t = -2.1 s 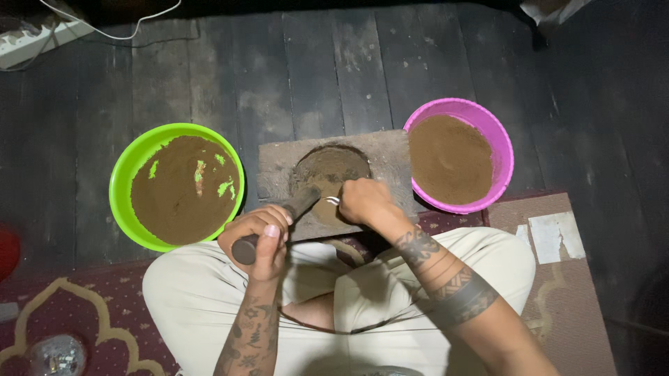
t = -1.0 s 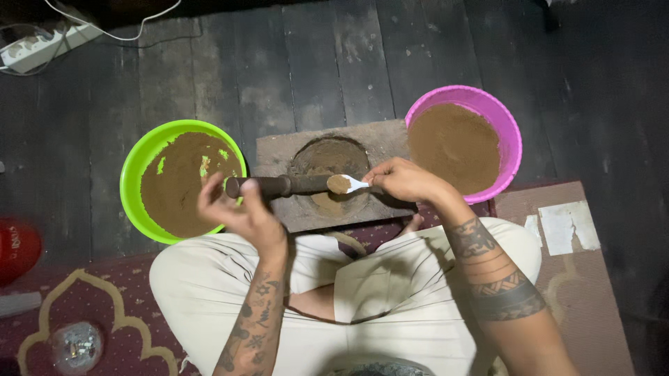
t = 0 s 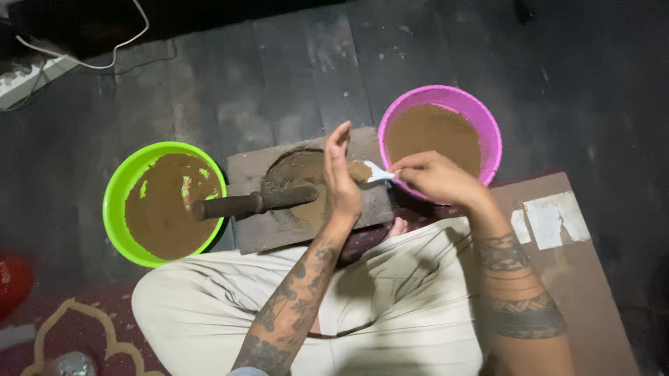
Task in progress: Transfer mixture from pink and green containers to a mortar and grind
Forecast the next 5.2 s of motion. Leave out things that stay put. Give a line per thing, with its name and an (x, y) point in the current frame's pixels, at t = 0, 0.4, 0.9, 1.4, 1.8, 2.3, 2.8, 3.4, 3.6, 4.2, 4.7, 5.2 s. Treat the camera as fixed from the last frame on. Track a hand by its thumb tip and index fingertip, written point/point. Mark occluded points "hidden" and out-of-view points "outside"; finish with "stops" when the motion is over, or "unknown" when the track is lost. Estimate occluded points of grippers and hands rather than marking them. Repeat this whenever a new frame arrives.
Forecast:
dark wooden pestle: (256, 203) (256, 203) (256, 203) (256, 203) (256, 203) (256, 203) (256, 203) (249, 224) (233, 226) (248, 210) (258, 205) (258, 205)
white plastic spoon: (373, 172) (450, 147) (454, 152) (453, 144) (451, 146) (456, 139) (334, 172) (320, 188) (315, 196) (310, 211) (322, 194) (367, 172)
left hand: (330, 150)/(345, 123) (420, 131)/(420, 122) (406, 124)/(411, 126) (410, 125)/(417, 127) (411, 124)/(419, 128) (418, 153)/(426, 136) (233, 198)/(175, 197) (246, 217)/(243, 244) (225, 225)/(227, 248) (221, 201)/(224, 222) (196, 214)/(156, 229) (315, 157)/(339, 130)
right hand: (400, 174)/(388, 174) (467, 155)/(459, 151) (464, 161)/(458, 157) (462, 165)/(454, 158) (459, 164)/(455, 156) (466, 161)/(456, 157) (356, 187)/(348, 176) (338, 189)/(345, 195) (333, 197)/(340, 200) (327, 199)/(324, 204) (353, 192)/(339, 194) (398, 178)/(384, 173)

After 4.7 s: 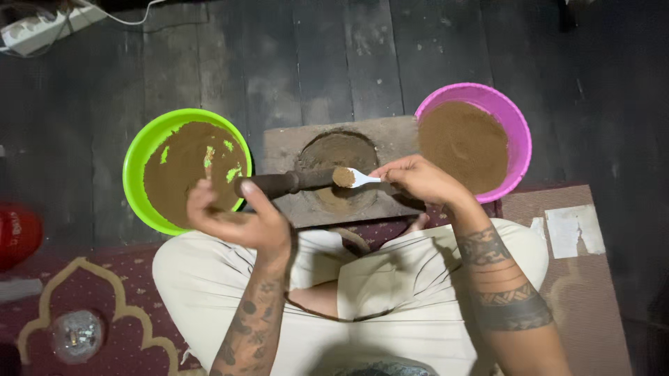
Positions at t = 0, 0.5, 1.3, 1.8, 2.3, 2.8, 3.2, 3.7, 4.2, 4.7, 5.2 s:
dark wooden pestle: (291, 183) (291, 183) (291, 183) (291, 183) (291, 183) (291, 183) (291, 183) (291, 183) (287, 195) (257, 203) (272, 193)
white plastic spoon: (358, 179) (406, 161) (494, 150) (466, 152) (473, 149) (472, 150) (485, 146) (361, 166) (357, 174) (344, 190) (338, 186)
left hand: (242, 183)/(203, 194) (365, 139)/(386, 115) (456, 124)/(460, 114) (452, 126)/(459, 118) (452, 126)/(461, 117) (455, 123)/(468, 117) (404, 179)/(404, 150) (255, 166)/(214, 168) (286, 190)/(277, 213) (240, 213)/(236, 237) (254, 196)/(250, 218)
right hand: (390, 180)/(374, 180) (437, 170)/(422, 164) (508, 161)/(502, 152) (476, 169)/(475, 166) (479, 163)/(480, 163) (484, 163)/(481, 160) (495, 166)/(486, 165) (381, 180)/(374, 171) (367, 168)/(375, 177) (352, 187)/(357, 190) (340, 194)/(346, 196)

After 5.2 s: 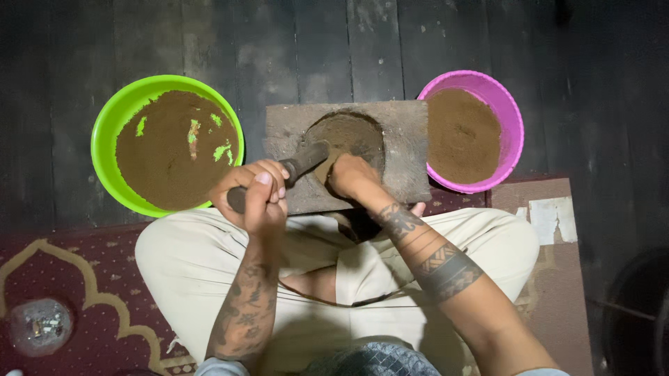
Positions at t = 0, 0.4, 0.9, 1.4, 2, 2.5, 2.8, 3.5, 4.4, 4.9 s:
dark wooden pestle: (280, 174) (277, 173) (271, 178) (295, 160) (296, 150) (296, 150) (296, 150) (296, 150) (298, 177) (290, 192)
white plastic spoon: (338, 169) (335, 165) (349, 149) (379, 141) (431, 145) (507, 138) (505, 134) (487, 131) (349, 147) (328, 153)
left hand: (268, 177)/(262, 201) (258, 181)/(253, 201) (229, 188)/(227, 207) (253, 135)/(247, 138) (409, 113)/(416, 90) (474, 111)/(473, 103) (458, 104)/(460, 106) (409, 139)/(408, 117) (313, 162)/(302, 195) (312, 191)/(284, 218)
right hand: (340, 177)/(346, 179) (350, 173)/(353, 174) (363, 159)/(360, 158) (401, 156)/(394, 152) (451, 164)/(442, 155) (518, 156)/(514, 147) (500, 162)/(503, 144) (492, 155)/(488, 152) (373, 156)/(364, 145) (345, 145)/(351, 150)

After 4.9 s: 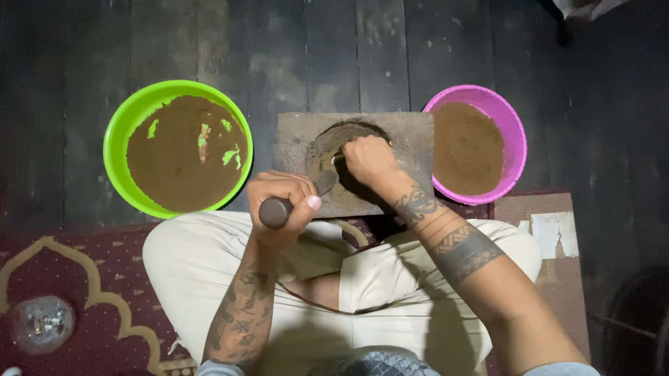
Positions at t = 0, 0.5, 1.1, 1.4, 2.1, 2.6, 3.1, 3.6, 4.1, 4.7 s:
dark wooden pestle: (300, 196) (280, 192) (285, 187) (285, 187) (288, 187) (286, 187) (317, 160) stops
white plastic spoon: (334, 160) hidden hidden hidden (346, 177) (370, 156) (403, 150) (478, 150) (494, 157) (487, 157)
left hand: (323, 195)/(295, 221) (291, 188)/(275, 217) (295, 181)/(277, 211) (294, 180)/(278, 210) (294, 184)/(281, 210) (268, 184)/(259, 207) (276, 146)/(241, 133) (462, 156)/(452, 130) (506, 128)/(482, 124) (505, 123)/(480, 129)
right hand: (352, 153)/(357, 158) (349, 152)/(357, 157) (355, 167)/(360, 169) (357, 172)/(364, 177) (367, 174)/(373, 180) (386, 159)/(393, 159) (423, 160)/(425, 159) (495, 163)/(494, 159) (504, 167)/(500, 166) (495, 169)/(492, 163)

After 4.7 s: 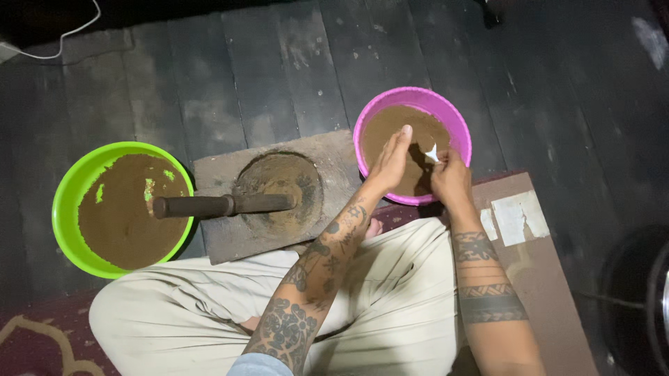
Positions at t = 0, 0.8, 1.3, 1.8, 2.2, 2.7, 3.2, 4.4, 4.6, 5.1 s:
dark wooden pestle: (225, 205) (225, 205) (219, 209) (221, 231) (168, 242) (174, 240) (182, 238) (190, 235) stops
white plastic spoon: (431, 153) (418, 149) (306, 174) (285, 178) (279, 186) hidden hidden (276, 208) (287, 208) (288, 195)
left hand: (410, 125)/(404, 131) (375, 179)/(368, 149) (212, 191)/(182, 187) (226, 219)/(227, 242) (160, 252)/(169, 265) (169, 244)/(175, 263) (173, 240)/(178, 261) stops
right hand: (441, 164)/(438, 157) (431, 166)/(428, 159) (325, 190)/(325, 182) (305, 181)/(303, 173) (296, 177)/(302, 180) (301, 175)/(309, 180) (304, 189)/(311, 192) (286, 216)/(294, 214) (303, 209)/(307, 205) (301, 199)/(303, 201)

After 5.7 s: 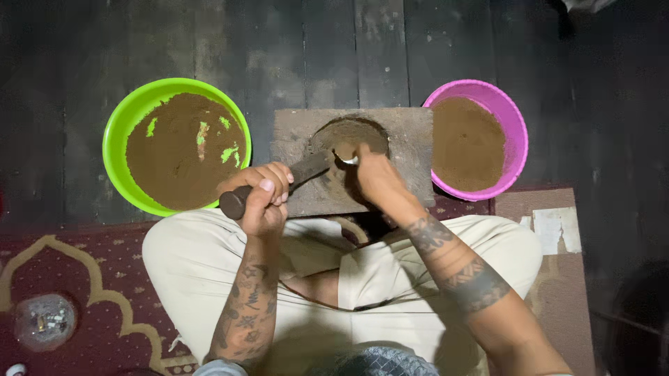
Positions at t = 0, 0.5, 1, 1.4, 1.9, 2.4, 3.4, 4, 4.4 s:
dark wooden pestle: (277, 182) (302, 177) (302, 159) stops
white plastic spoon: (349, 158) (391, 156) (463, 158) (513, 163) (508, 131) (211, 68) (237, 145) (248, 145) (251, 158)
left hand: (273, 186)/(268, 204) (288, 152)/(294, 178) (410, 184)/(371, 155) (515, 132)/(503, 117) (488, 131)/(481, 105) (63, 216)/(113, 128) (116, 166)/(89, 170) (143, 135)/(144, 137) (267, 176)/(255, 127)
right hand: (366, 171)/(359, 160) (412, 176)/(409, 170) (479, 177)/(479, 172) (524, 178)/(524, 174) (502, 159)/(508, 140) (245, 109)/(236, 95) (248, 154)/(253, 145) (249, 161)/(256, 161) (256, 168)/(262, 166)

